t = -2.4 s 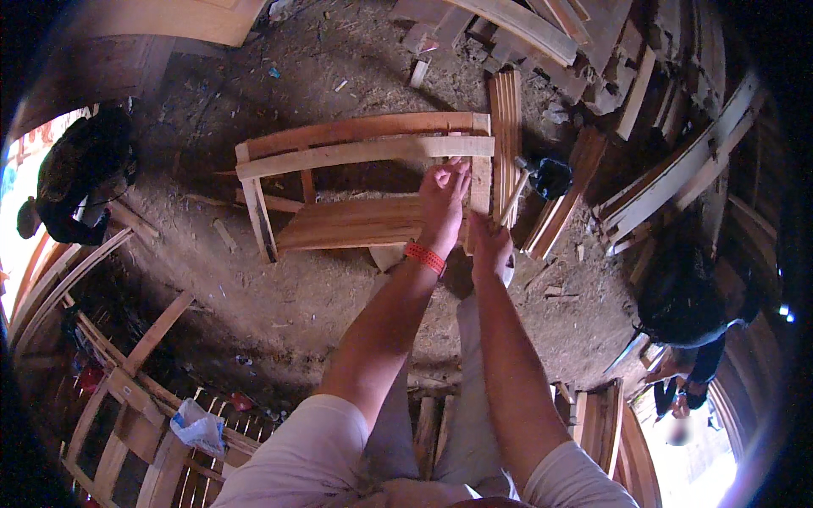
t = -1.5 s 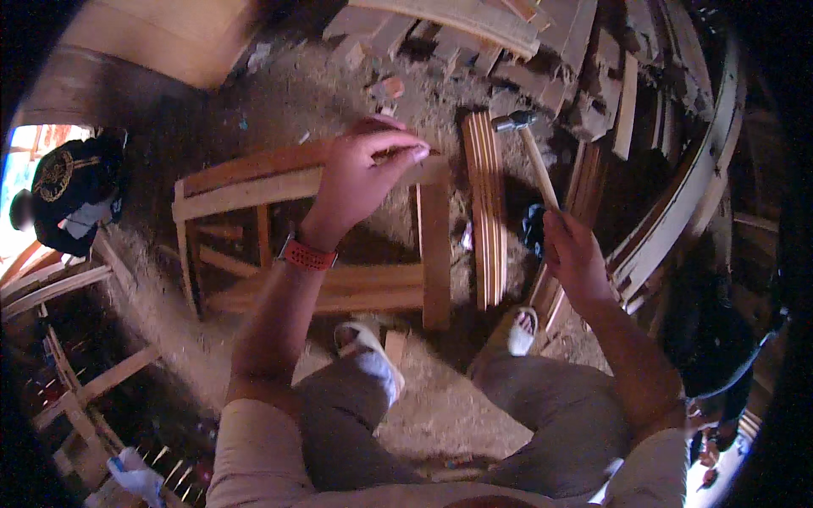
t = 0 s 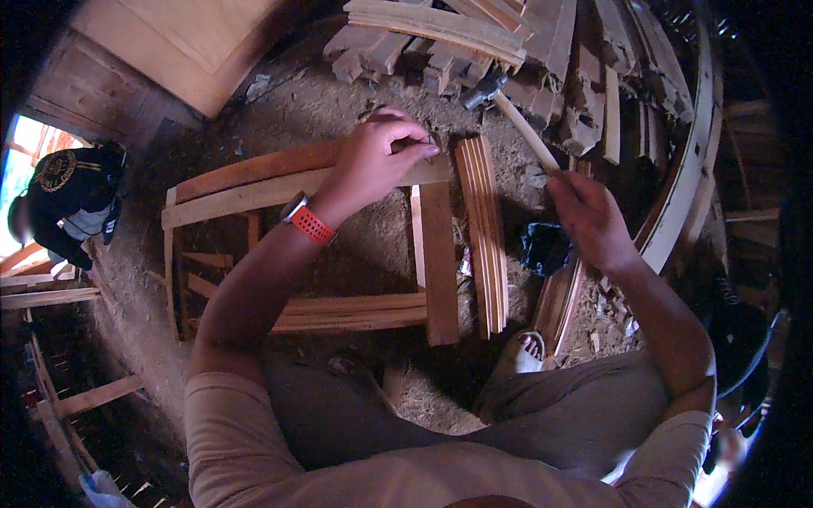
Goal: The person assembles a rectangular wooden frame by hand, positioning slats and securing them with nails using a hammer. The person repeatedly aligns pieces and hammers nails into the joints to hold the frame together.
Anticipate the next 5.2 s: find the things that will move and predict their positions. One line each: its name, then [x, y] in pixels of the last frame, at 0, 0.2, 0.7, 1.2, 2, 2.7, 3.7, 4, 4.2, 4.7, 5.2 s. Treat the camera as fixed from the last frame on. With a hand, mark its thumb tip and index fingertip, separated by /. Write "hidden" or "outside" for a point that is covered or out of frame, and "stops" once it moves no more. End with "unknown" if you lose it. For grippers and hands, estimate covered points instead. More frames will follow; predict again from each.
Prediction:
hammer with wooden handle: [523, 130] [523, 129] [493, 130] [512, 79] [508, 88] [527, 100] [516, 112] [506, 102] [513, 61] [497, 140] [554, 34]
left hand: [431, 153]/[424, 144] [433, 151]/[425, 144] [431, 153]/[424, 146] [431, 155]/[425, 148] [431, 157]/[426, 151] [379, 162]/[401, 103] [370, 164]/[373, 129] stops
right hand: [552, 184]/[551, 200] [549, 187]/[552, 203] [547, 155]/[542, 133] [557, 140]/[553, 116] [560, 145]/[558, 128] [575, 152]/[574, 132] [570, 144]/[566, 119] [567, 144]/[565, 119] [564, 129]/[563, 100] [560, 171]/[559, 144] [583, 128]/[575, 102]

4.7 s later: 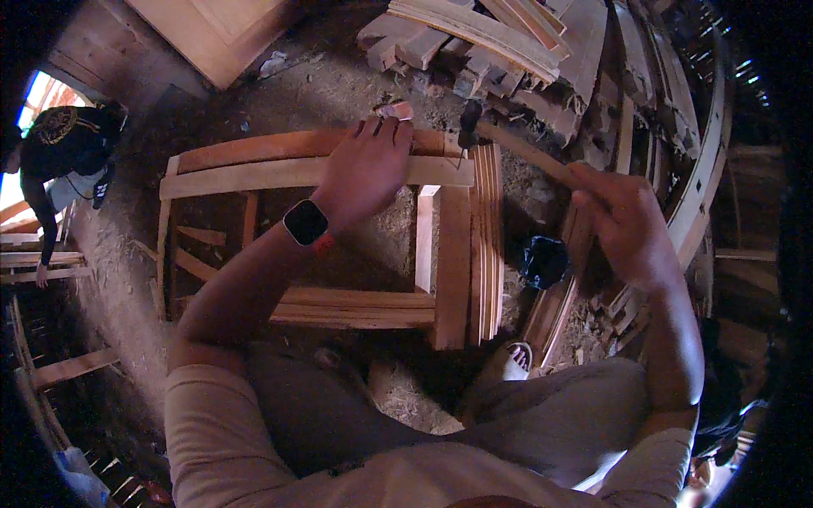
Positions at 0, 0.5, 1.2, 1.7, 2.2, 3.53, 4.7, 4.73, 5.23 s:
hammer with wooden handle: [525, 151] [598, 61] [608, 61] [536, 147] [634, 64] [621, 66] [520, 170] [525, 172] [599, 70]
right hand: [582, 190]/[582, 164] [611, 154]/[605, 127] [609, 155]/[605, 127] [592, 196]/[588, 167] [596, 184]/[599, 145] [622, 169]/[622, 138] [586, 194]/[578, 167] [577, 204]/[568, 178] [598, 176]/[594, 147]

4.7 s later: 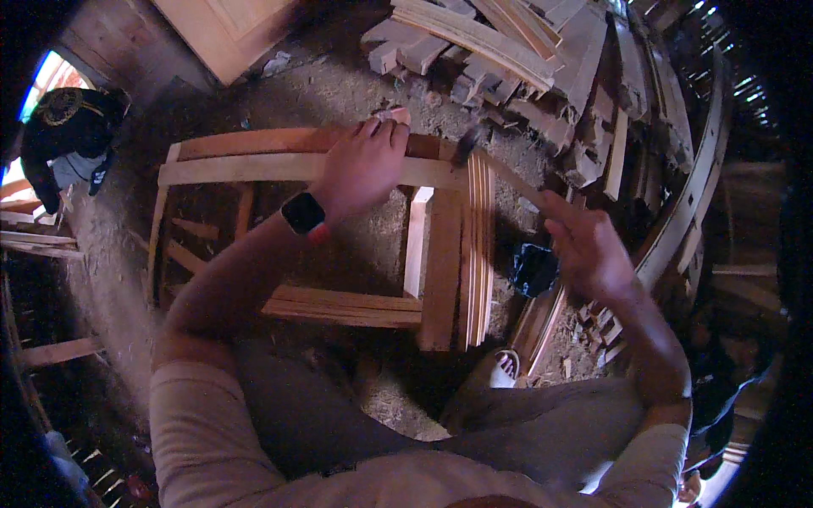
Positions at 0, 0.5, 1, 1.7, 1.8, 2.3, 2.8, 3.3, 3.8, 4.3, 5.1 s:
hammer with wooden handle: [511, 175] [583, 77] [484, 194] [507, 179] [545, 125] [515, 174] [544, 130] [566, 150] [503, 165] [561, 247] [532, 264]
left hand: [377, 153]/[383, 130] [379, 152]/[384, 127] [387, 148]/[395, 124] [389, 148]/[395, 127] [381, 152]/[386, 128] [384, 153]/[389, 128] [383, 155]/[389, 127] [384, 153]/[389, 126] [382, 157]/[388, 127] [378, 171]/[406, 138] [407, 212]/[424, 174]
right hand: [561, 206]/[552, 181] [581, 178]/[578, 150] [552, 227]/[543, 200] [562, 220]/[559, 189] [590, 187]/[587, 159] [556, 224]/[556, 188] [585, 200]/[581, 170] [576, 217]/[580, 181] [561, 222]/[552, 190] [584, 264]/[585, 260] [554, 278]/[556, 284]

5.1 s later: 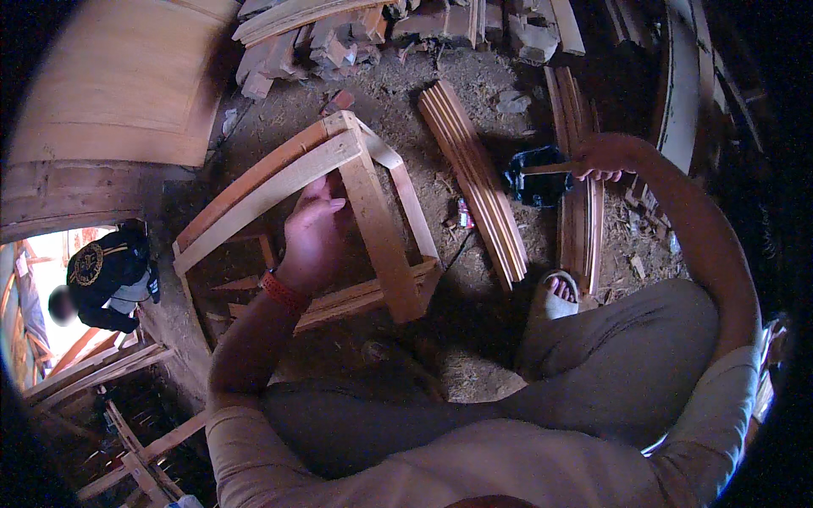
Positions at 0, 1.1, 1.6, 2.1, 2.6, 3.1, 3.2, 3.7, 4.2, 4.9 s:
hammer with wooden handle: [549, 169] [533, 175] [536, 136] [543, 227] [490, 248] [483, 244] [484, 245] [487, 249] [550, 220] [523, 253]
left hand: [335, 200]/[348, 151] [354, 182]/[362, 164] [351, 179]/[361, 166] [352, 182]/[363, 166] [358, 210]/[372, 203] [346, 241]/[361, 241] [348, 241]/[362, 238] [368, 250]/[377, 231] [374, 254]/[379, 242] [364, 257]/[370, 244]
right hand: [579, 175]/[585, 180] [559, 181]/[569, 190] [563, 151]/[573, 164] [564, 233]/[570, 228] [508, 260]/[497, 253] [506, 254]/[499, 250] [505, 255]/[497, 250] [505, 244]/[480, 244] [629, 151]/[629, 151] [544, 279]/[550, 277]

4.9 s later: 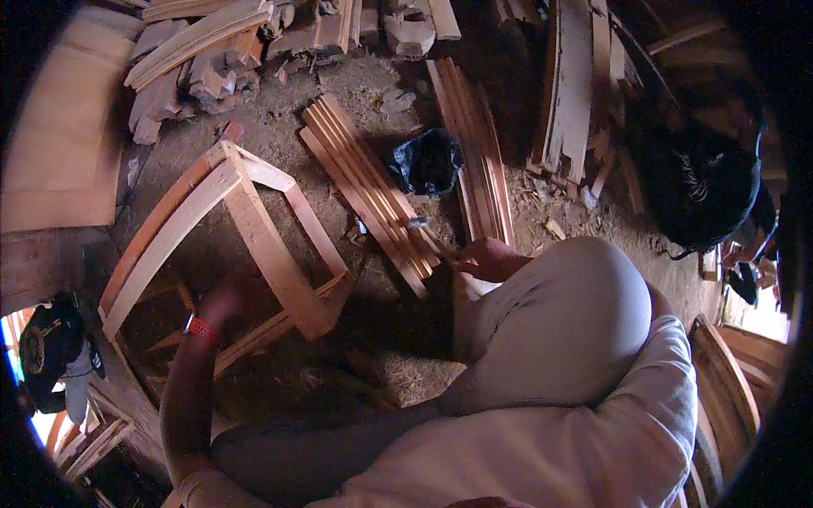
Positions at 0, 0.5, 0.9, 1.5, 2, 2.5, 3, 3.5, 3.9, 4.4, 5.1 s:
pale wooden slat: [467, 152] [476, 154] [482, 154] [652, 65] [168, 224] [156, 294] [166, 282] [162, 275] [162, 270] stops
left hand: [275, 283]/[279, 269] [272, 286]/[277, 270] [272, 287]/[278, 270] [252, 292]/[245, 289] [136, 386]/[137, 376] [123, 334]/[125, 330] [122, 335]/[122, 336] [120, 337]/[122, 337] [118, 336]/[120, 338] [122, 335]/[123, 338] [112, 336]/[121, 332]
right hand: [463, 266]/[469, 262] [468, 211]/[477, 208] [482, 202]/[488, 198] [700, 165]/[695, 156] [344, 183]/[283, 150] [248, 225]/[217, 212] [270, 191]/[291, 160] [259, 199]/[287, 174] [261, 200]/[286, 173] [265, 197]/[286, 173] [364, 159]/[391, 148]

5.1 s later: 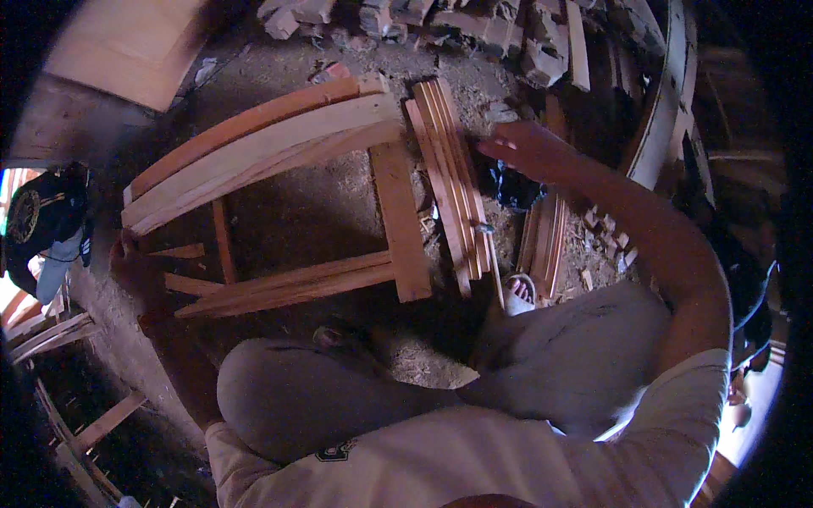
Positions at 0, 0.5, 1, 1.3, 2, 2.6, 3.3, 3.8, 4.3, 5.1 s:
pale wooden slat: [260, 169] [273, 167] [273, 167] [223, 186] [240, 180] [238, 181] [241, 180] [242, 181] [237, 179] [247, 177]
left hand: [125, 228]/[135, 227] [104, 256]/[97, 251] [234, 149]/[237, 111] [345, 154]/[348, 100] [369, 150]/[369, 86] [370, 149]/[359, 90] [372, 151]/[361, 85] [370, 148]/[359, 88] [347, 118]/[352, 87] [367, 114]/[363, 99]
right hand: [481, 153]/[501, 154] [507, 181]/[506, 179] [509, 195]/[502, 193] [507, 186]/[504, 183] [450, 112]/[444, 97] [400, 116]/[389, 97] [393, 115]/[381, 95] [384, 115]/[380, 98] [381, 122]/[385, 107] [383, 117]/[377, 100]

